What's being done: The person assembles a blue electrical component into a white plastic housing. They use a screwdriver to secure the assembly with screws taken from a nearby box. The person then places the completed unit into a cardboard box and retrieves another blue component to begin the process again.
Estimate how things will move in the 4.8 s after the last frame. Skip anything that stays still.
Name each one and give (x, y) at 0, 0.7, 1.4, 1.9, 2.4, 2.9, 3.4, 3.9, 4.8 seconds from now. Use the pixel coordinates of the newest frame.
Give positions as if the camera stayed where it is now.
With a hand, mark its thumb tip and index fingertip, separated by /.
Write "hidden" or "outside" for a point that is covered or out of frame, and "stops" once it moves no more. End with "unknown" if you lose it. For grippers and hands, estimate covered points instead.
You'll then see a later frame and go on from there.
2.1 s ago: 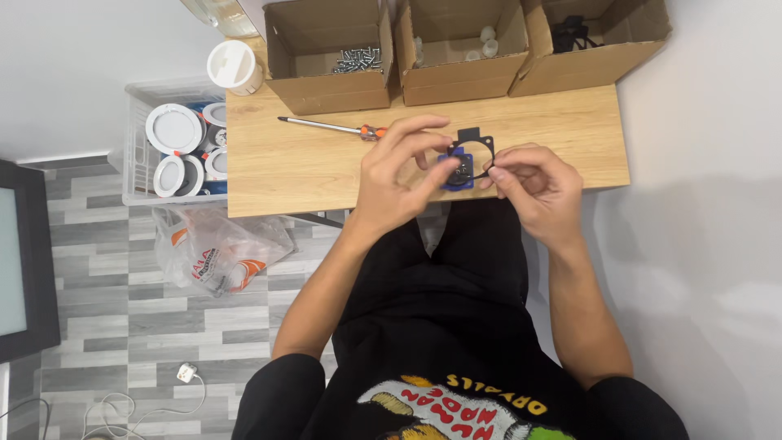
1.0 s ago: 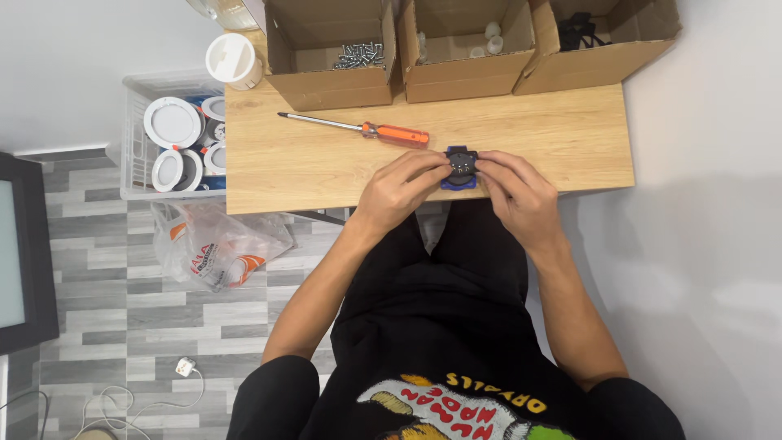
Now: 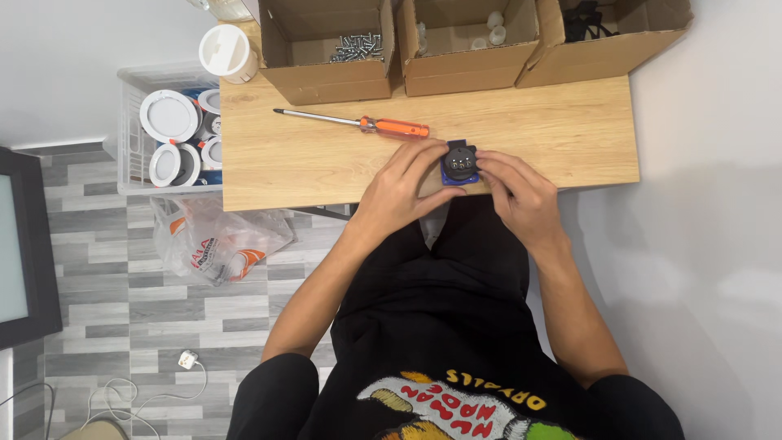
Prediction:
blue socket with black terminal back: (459, 165) (459, 165) (458, 166) (457, 167) (456, 163) (454, 163) (451, 159) (437, 153) (410, 151)
black rubber gasket: (459, 160) (459, 161) (459, 164) (458, 166) (457, 166) (454, 169) (452, 170) (440, 164) (422, 163)
left hand: (463, 197)/(450, 155) (450, 186)/(450, 186) (451, 193)/(449, 193) (452, 196)/(437, 187) (453, 188)/(451, 163) (451, 196)/(452, 160) (443, 172)/(448, 156) (448, 195)/(442, 137) (427, 188)/(419, 141)
right hand: (485, 174)/(478, 170) (482, 180)/(475, 178) (487, 184)/(476, 185) (488, 159)/(476, 156) (472, 160)/(474, 152) (473, 166)/(476, 156) (471, 171)/(472, 161) (463, 168)/(465, 153) outside

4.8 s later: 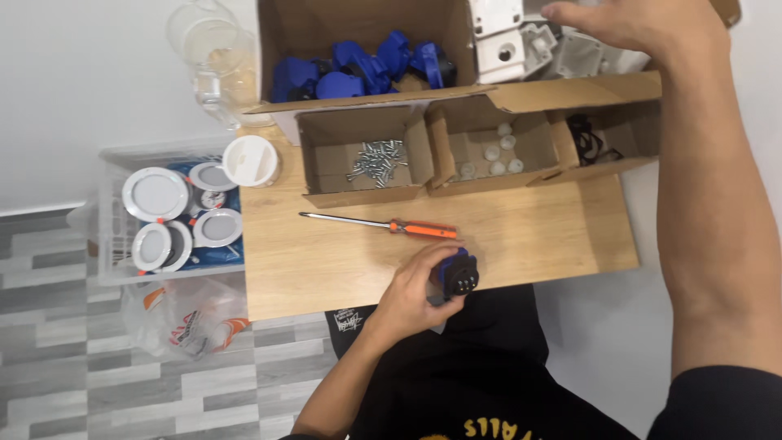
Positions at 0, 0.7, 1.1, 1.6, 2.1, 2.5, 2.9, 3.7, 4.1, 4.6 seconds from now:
blue socket with black terminal back: (456, 274) (458, 279) (427, 261) (401, 266) (431, 255) (500, 258) stops
black rubber gasket: (459, 276) (459, 281) (428, 265) (398, 267) (431, 260) hidden hidden hidden hidden hidden
white plastic housing: hidden (659, 135) (533, 240) (491, 254) (488, 259) (490, 263) (492, 264) (489, 265) (494, 261) (498, 265)
left hand: (464, 297)/(458, 258) (474, 306)/(457, 254) (448, 291)/(421, 236) (398, 287)/(399, 242) (411, 263)/(424, 222) (514, 285)/(506, 237) (513, 283)/(510, 241) (518, 278)/(511, 242) (516, 276)/(508, 244) (510, 279)/(505, 256)
right hand: (550, 17)/outside (707, 118)/(671, 98) (533, 286)/(525, 218) (479, 284)/(486, 240) (478, 290)/(482, 244) (478, 293)/(483, 242) (481, 294)/(484, 241) (478, 288)/(485, 242) (483, 289)/(486, 240) (487, 172)/(477, 164)

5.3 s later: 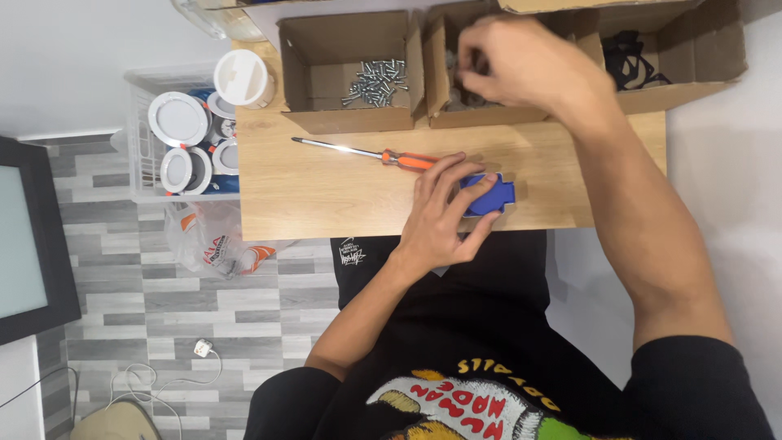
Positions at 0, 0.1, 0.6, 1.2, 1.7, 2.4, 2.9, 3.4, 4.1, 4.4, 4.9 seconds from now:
blue socket with black terminal back: (487, 194) (489, 194) (484, 196) (487, 199) (485, 205) (483, 235) (462, 235) (434, 219) (432, 222) (454, 206) (451, 189)
white plastic housing: (485, 199) (487, 198) (483, 198) (485, 200) (485, 204) (478, 211) (465, 220) (433, 197) (429, 222) (451, 204) (449, 187)
small white cable grommet: hidden (472, 69) (544, 168) (521, 196) (515, 206) hidden hidden hidden hidden hidden hidden
orange-handled screwdriver: (381, 156) (381, 156) (381, 156) (381, 156) (381, 156) (381, 156) (381, 156) (381, 156) (401, 152) (507, 102) (431, 72)
left hand: (498, 216)/(496, 186) (498, 215)/(495, 185) (505, 219)/(495, 184) (506, 224)/(495, 185) (505, 231)/(494, 193) (495, 248)/(492, 236) (486, 262)/(465, 226) (457, 237)/(440, 219) (457, 250)/(441, 212) (474, 236)/(457, 192) (469, 213)/(456, 176)
right hand: (470, 82)/(474, 80) (476, 82)/(482, 75) (540, 189)/(549, 168) (524, 210)/(524, 190) (515, 215)/(514, 200) (504, 208)/(507, 229) (493, 239)/(492, 228) (466, 192)/(464, 208) (443, 172)/(442, 143) (588, 123)/(606, 84) (463, 89)/(477, 73)

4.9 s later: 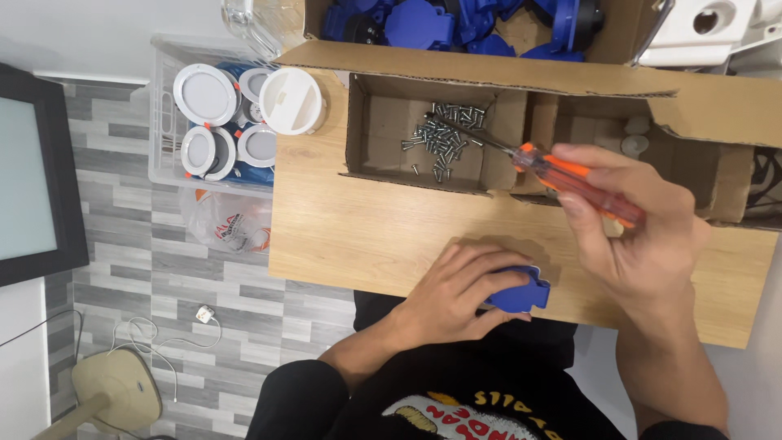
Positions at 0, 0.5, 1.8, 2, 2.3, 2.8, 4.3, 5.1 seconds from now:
white plastic housing: (516, 287) (513, 294) (513, 308) (513, 308) (513, 308) (513, 308) (515, 294) (515, 294)
orange-handled screwdriver: (525, 158) (567, 183) (703, 286) (693, 286) (678, 283) (665, 288) (672, 345) (650, 303)
small silver screw: hidden (431, 141) (495, 195) (485, 194) (486, 202) (492, 215) (586, 414) (580, 380)
left hand: (533, 323)/(528, 282) (535, 334)/(530, 288) (490, 169)/(490, 168) (477, 167)/(479, 166) (474, 172)/(481, 175) (480, 190)/(484, 196) (544, 326)/(546, 279) (544, 326)/(544, 280)
right hand: (569, 202)/(590, 186) (638, 237)/(683, 220) outside outside outside (750, 387)/outside (742, 383)/outside (638, 323)/(731, 297)

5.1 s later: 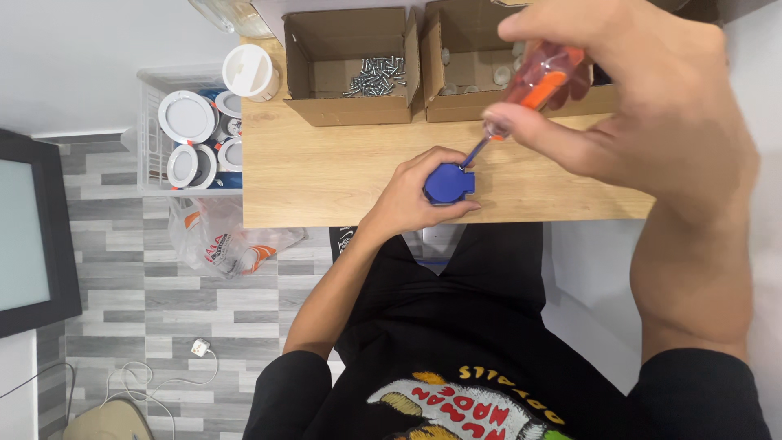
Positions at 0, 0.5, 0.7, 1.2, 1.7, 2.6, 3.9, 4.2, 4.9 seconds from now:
orange-handled screwdriver: (510, 110) (498, 109) (501, 120) (505, 113) (492, 115) (504, 116) (501, 120) (502, 110) (499, 118)
right hand: (488, 105)/(518, 41) (460, 100)/(480, 46) (533, 127)/(483, 59) (463, 97)/(512, 53) (490, 126)/(475, 55) (436, 150)/(502, 45) (523, 139)/(484, 56) (471, 130)/(511, 47) (520, 134)/(489, 55)

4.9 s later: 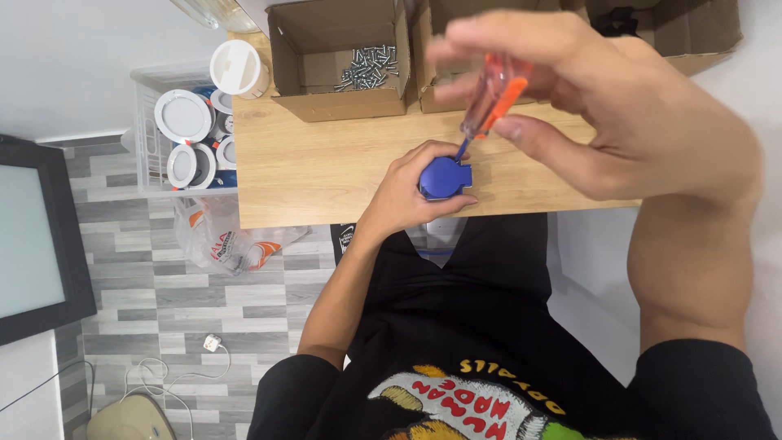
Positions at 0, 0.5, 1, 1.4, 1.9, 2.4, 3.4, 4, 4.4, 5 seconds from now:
orange-handled screwdriver: (485, 108) (498, 107) (497, 121) (490, 113) (484, 110) (478, 104) (524, 20) (404, 30) (426, 12) (531, 51)
small silver screw: (458, 161) (457, 162) (455, 162) (456, 161) (446, 156) (435, 152) (457, 162) hidden hidden hidden
small silver screw: hidden hidden hidden hidden hidden hidden hidden hidden (343, 30) (354, 69)
left hand: (478, 208)/(466, 163) (478, 210)/(465, 165) (478, 210)/(466, 163) (479, 210)/(465, 163) (480, 207)/(463, 163) (479, 205)/(462, 161) (479, 208)/(461, 161) (478, 209)/(460, 165) (478, 221)/(459, 165) (378, 92)/(345, 69)
right hand: (510, 124)/(470, 39) (433, 116)/(477, 24) (525, 139)/(467, 58) (459, 142)/(473, 65) (444, 101)/(484, 47) (488, 130)/(496, 27) (588, 50)/(606, 8) (422, 38)/(443, 18) (454, 18)/outside (600, 53)/(604, 22)

